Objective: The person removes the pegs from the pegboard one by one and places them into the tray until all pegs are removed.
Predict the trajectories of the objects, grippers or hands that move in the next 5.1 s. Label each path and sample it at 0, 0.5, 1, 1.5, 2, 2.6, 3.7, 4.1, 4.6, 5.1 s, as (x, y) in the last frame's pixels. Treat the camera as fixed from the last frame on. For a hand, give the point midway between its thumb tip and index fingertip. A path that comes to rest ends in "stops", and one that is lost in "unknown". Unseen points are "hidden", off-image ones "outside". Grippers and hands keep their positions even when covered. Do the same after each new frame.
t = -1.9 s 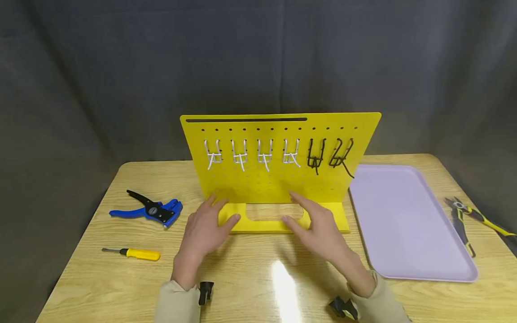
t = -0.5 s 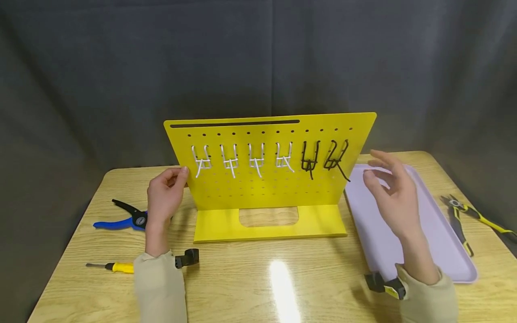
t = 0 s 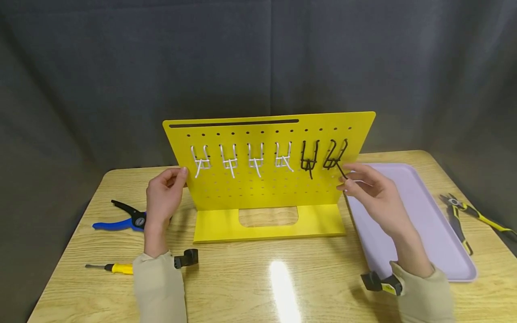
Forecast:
black wire peg hook: (333, 158) (333, 158) (334, 159) (334, 160) (340, 167) (362, 183) (373, 178) (368, 175) (357, 180) (356, 183)
right hand: (340, 176) (335, 176) (334, 178) (340, 178) (348, 184) (373, 192) (377, 180) (370, 173) (358, 171) (356, 168)

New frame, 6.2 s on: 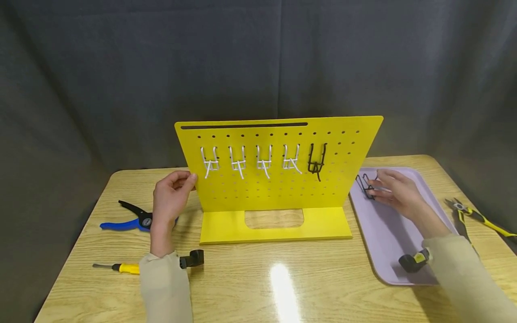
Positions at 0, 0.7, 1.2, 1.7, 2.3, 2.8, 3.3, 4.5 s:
black wire peg hook: (316, 162) (316, 162) (316, 162) (316, 162) (316, 162) (316, 161) (317, 164) (336, 165)
right hand: (369, 171) (369, 168) (343, 176) (325, 179) (315, 177) (314, 177) (317, 176) (341, 180)

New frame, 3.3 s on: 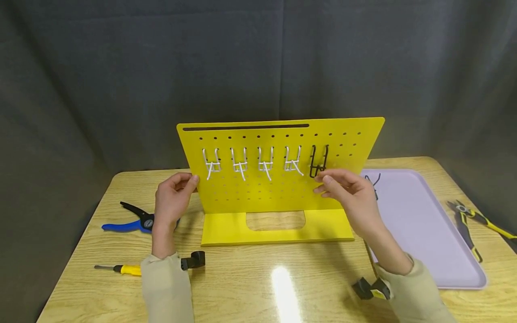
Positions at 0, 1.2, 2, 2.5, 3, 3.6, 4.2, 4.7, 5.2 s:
black wire peg hook: (318, 165) (338, 167) (397, 182) (423, 180) (404, 190) (395, 191) stops
right hand: (319, 177) (343, 182) (398, 190) (420, 181) (407, 185) (398, 181) (395, 175) (404, 172) (403, 156)

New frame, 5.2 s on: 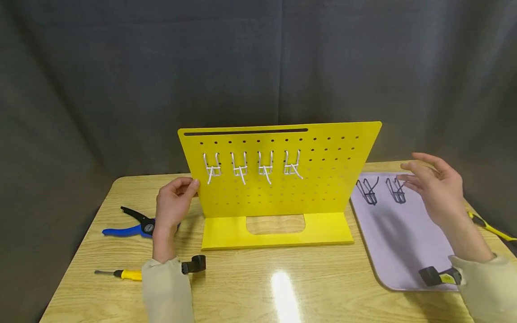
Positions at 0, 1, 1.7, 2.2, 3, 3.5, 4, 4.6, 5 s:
white wire peg hook: (292, 166) (292, 166) (291, 165) (291, 165) (293, 168) (301, 172) (310, 181) (337, 190) (361, 199)
right hand: (401, 159) (322, 173) (297, 176) (293, 177) (298, 178) (305, 181) (315, 188) (341, 197) (365, 204)

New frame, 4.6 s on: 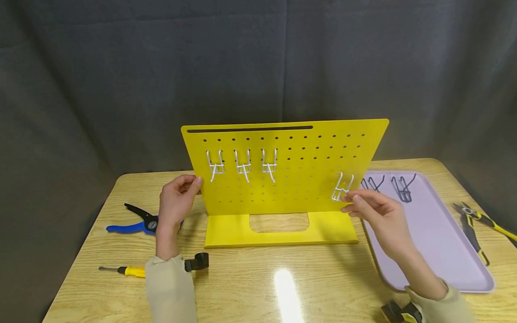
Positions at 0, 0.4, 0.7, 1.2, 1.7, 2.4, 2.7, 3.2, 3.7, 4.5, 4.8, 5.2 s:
white wire peg hook: (342, 189) (367, 198) (382, 205) (384, 213) (376, 219) stops
right hand: (346, 196) (370, 204) (382, 208) (384, 209) (378, 209) (379, 207) (384, 204) (349, 200) (301, 205) (274, 176) (271, 177) (269, 179)

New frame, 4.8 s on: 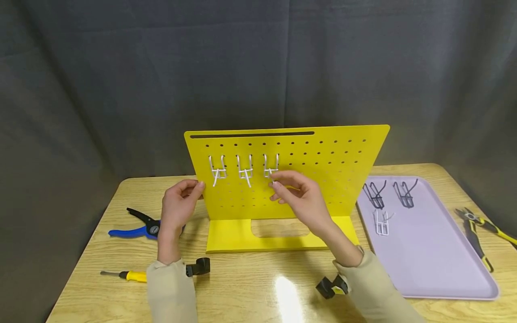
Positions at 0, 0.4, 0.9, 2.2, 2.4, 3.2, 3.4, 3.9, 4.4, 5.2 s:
white wire peg hook: (271, 170) (272, 169) (271, 171) (313, 187) (323, 188) (391, 200) (411, 203) (414, 217) (407, 226) (405, 222)
right hand: (273, 181) (271, 183) (271, 186) (314, 196) (325, 197) (391, 206) (408, 207) (413, 214) (408, 214) (409, 207)

